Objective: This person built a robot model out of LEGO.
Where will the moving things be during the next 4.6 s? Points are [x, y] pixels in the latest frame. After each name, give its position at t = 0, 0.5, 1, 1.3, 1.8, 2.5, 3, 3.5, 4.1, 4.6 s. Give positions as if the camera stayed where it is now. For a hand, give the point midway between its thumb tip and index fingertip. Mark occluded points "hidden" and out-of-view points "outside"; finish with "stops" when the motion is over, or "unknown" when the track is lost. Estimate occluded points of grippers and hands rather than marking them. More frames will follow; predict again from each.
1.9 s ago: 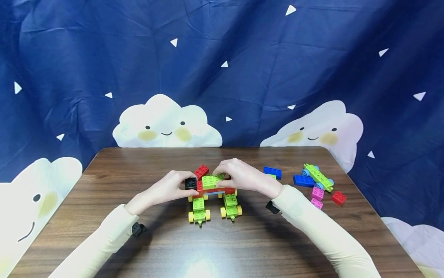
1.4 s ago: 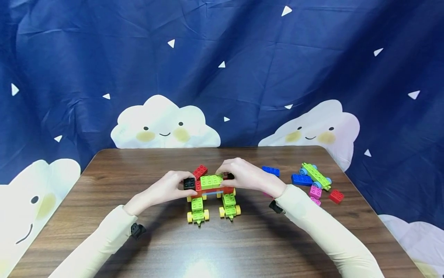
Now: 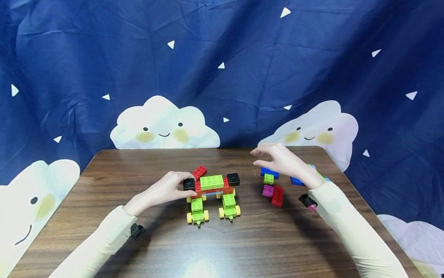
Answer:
blue 2x4 LEGO brick: [270, 173] [270, 173] [269, 171] [269, 170] [266, 161] [234, 160] [216, 172] [214, 174] [210, 176] [210, 176]
left hand: [201, 189] [201, 190] [201, 189] [201, 189] [200, 190] [201, 190] [201, 189] [201, 189] [203, 184] [207, 179]
right hand: [258, 159] [278, 164] [279, 172] [279, 170] [276, 159] [245, 160] [227, 171] [226, 172] [222, 177] [222, 177]

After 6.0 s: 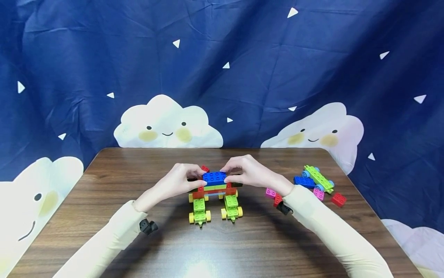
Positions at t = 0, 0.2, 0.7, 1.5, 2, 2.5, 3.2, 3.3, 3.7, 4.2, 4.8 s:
blue 2x4 LEGO brick: [304, 182] [304, 182] [304, 182] [304, 182] [304, 182] [302, 183] [298, 183] [297, 181] [284, 169] [260, 162] [227, 169]
right hand: [227, 178] [227, 178] [227, 178] [262, 158] [296, 171] [301, 180] [300, 180] [298, 178] [284, 168] [258, 160] [225, 170]

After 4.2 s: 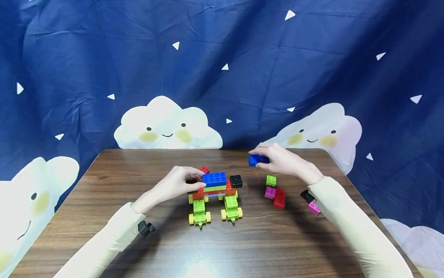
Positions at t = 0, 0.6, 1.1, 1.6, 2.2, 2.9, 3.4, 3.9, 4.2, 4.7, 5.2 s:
blue 2x4 LEGO brick: [259, 160] [226, 168] [216, 172] stops
right hand: [257, 160] [225, 170] [216, 177] [214, 177] [216, 176] [215, 176] [225, 174] stops

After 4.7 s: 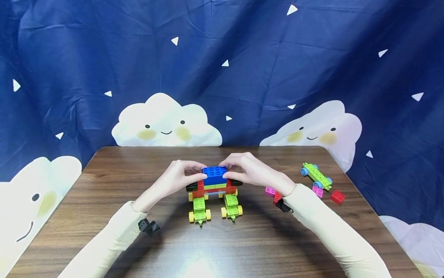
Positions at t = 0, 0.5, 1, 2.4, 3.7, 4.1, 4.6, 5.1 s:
red 2x4 LEGO brick: hidden hidden hidden hidden [169, 180] [169, 178] [173, 164] [189, 161]
left hand: [212, 172] [212, 173] [212, 173] [210, 172] [175, 181] [176, 176] [180, 163] [198, 160]

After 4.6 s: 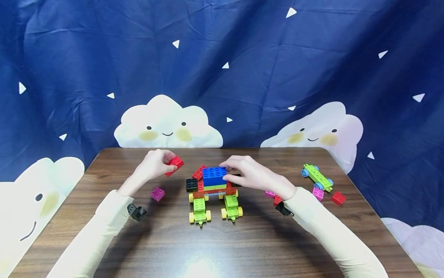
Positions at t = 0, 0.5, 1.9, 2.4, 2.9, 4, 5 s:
red 2x4 LEGO brick: [174, 165] [189, 161] [202, 169] stops
left hand: [181, 163] [198, 161] [213, 171] stops

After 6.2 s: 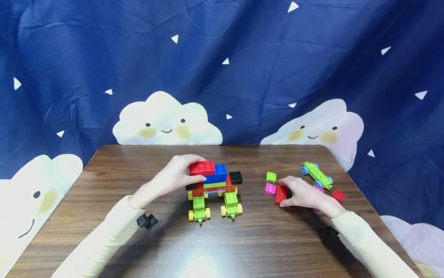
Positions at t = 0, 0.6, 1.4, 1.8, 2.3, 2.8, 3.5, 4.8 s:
red 2x4 LEGO brick: [281, 195] [269, 170] [228, 161] [223, 163] stops
left hand: [212, 171] [212, 172] [213, 172] [213, 172] [213, 172] [213, 172] [199, 169] [199, 169]
right hand: [284, 193] [272, 169] [231, 162] [224, 164] [227, 170] [228, 168] [224, 168] [223, 169]

